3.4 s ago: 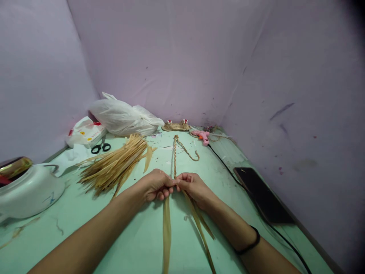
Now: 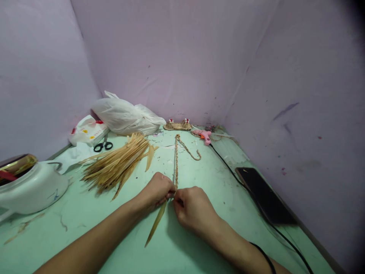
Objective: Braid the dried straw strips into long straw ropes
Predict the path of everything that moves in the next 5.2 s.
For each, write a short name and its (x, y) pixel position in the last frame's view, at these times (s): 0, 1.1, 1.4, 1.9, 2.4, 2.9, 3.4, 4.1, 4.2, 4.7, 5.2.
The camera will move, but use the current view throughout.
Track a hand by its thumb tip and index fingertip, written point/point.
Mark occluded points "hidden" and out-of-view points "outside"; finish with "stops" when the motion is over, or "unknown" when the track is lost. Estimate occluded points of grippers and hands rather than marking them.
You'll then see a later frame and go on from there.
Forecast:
left hand: (174, 191)/(172, 194) (178, 199)/(175, 206) (181, 207)/(178, 210) (175, 194)/(173, 198) (173, 194)/(172, 198) (174, 195)/(173, 198) (175, 196)/(175, 200) (179, 202)/(172, 211) (175, 187)/(171, 197) (179, 194)/(178, 189) (171, 196)/(169, 197)
right hand: (178, 205)/(176, 212) (179, 191)/(178, 190) (176, 190)/(177, 190) (174, 194)/(176, 192) (182, 196)/(181, 201) (177, 200)/(181, 207) (176, 192)/(176, 199) (177, 194)/(176, 196) (177, 196)/(175, 197) (175, 194)/(176, 196) (180, 194)/(176, 195)

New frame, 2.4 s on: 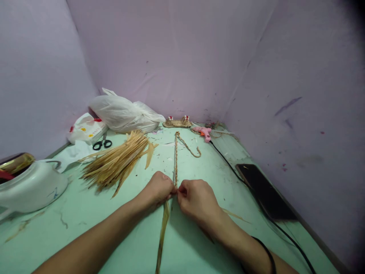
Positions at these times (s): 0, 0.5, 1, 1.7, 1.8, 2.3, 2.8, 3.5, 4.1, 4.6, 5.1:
braided straw rope: (176, 161) (177, 161) (177, 161) (176, 161) (176, 161) (176, 161) (176, 162) (189, 162) (177, 160) stops
left hand: (173, 192)/(172, 195) (174, 193)/(173, 195) (175, 193)/(175, 197) (179, 199)/(172, 208) (175, 184)/(171, 194) (179, 191)/(178, 186) (171, 193)/(169, 194) (188, 193)/(181, 188) (177, 186)/(172, 188) (170, 190)/(167, 199) (176, 179)/(174, 187)
right hand: (182, 193)/(181, 198) (178, 197)/(181, 204) (176, 189)/(176, 197) (177, 191)/(176, 193) (177, 193)/(175, 194) (175, 191)/(176, 193) (180, 191)/(176, 192) (188, 197)/(184, 205) (178, 175)/(178, 182) (176, 189)/(178, 190) (175, 189)/(176, 190)

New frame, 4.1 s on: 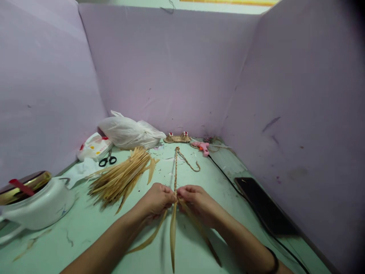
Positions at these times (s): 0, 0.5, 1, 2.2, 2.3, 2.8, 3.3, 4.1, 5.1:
left hand: (177, 200)/(173, 202) (171, 205)/(168, 214) (176, 193)/(175, 201) (172, 209)/(171, 215) (173, 209)/(171, 216) (170, 214)/(174, 216) (176, 206)/(178, 207) (174, 207)/(170, 214) (172, 209)/(172, 214)
right hand: (178, 189)/(178, 196) (176, 203)/(178, 205) (175, 204)/(177, 204) (179, 219)/(174, 229) (180, 225)/(175, 234) (193, 229)/(177, 227) (178, 213)/(174, 206) (178, 205)/(181, 214) (184, 210)/(182, 217)

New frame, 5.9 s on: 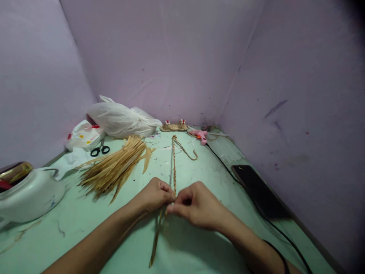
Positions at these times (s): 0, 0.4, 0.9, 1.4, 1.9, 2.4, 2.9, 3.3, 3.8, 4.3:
braided straw rope: (175, 164) (174, 164) (172, 165) (172, 165) (174, 166) (174, 166) (178, 156) (182, 158) (179, 153) (172, 166)
left hand: (173, 201)/(173, 204) (171, 201)/(167, 203) (175, 218)/(173, 222) (175, 203)/(171, 208) (170, 206)/(168, 208) (174, 202)/(171, 205) (173, 185)/(170, 191) (170, 188)/(173, 194) (171, 181)/(170, 185) (156, 169)/(153, 178)
right hand: (173, 204)/(177, 211) (175, 199)/(177, 200) (170, 198)/(172, 199) (172, 203)/(172, 201) (179, 211)/(177, 217) (180, 185)/(184, 194) (174, 131)/(177, 136) (174, 137)/(176, 140) (172, 132)/(171, 132) (170, 140)/(173, 137)

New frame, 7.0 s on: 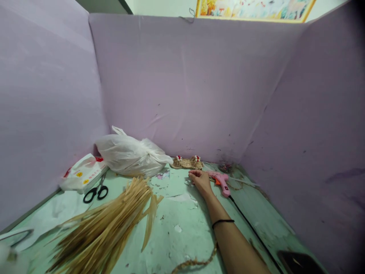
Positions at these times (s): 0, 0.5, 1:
braided straw rope: (213, 254) (213, 254) (208, 263)

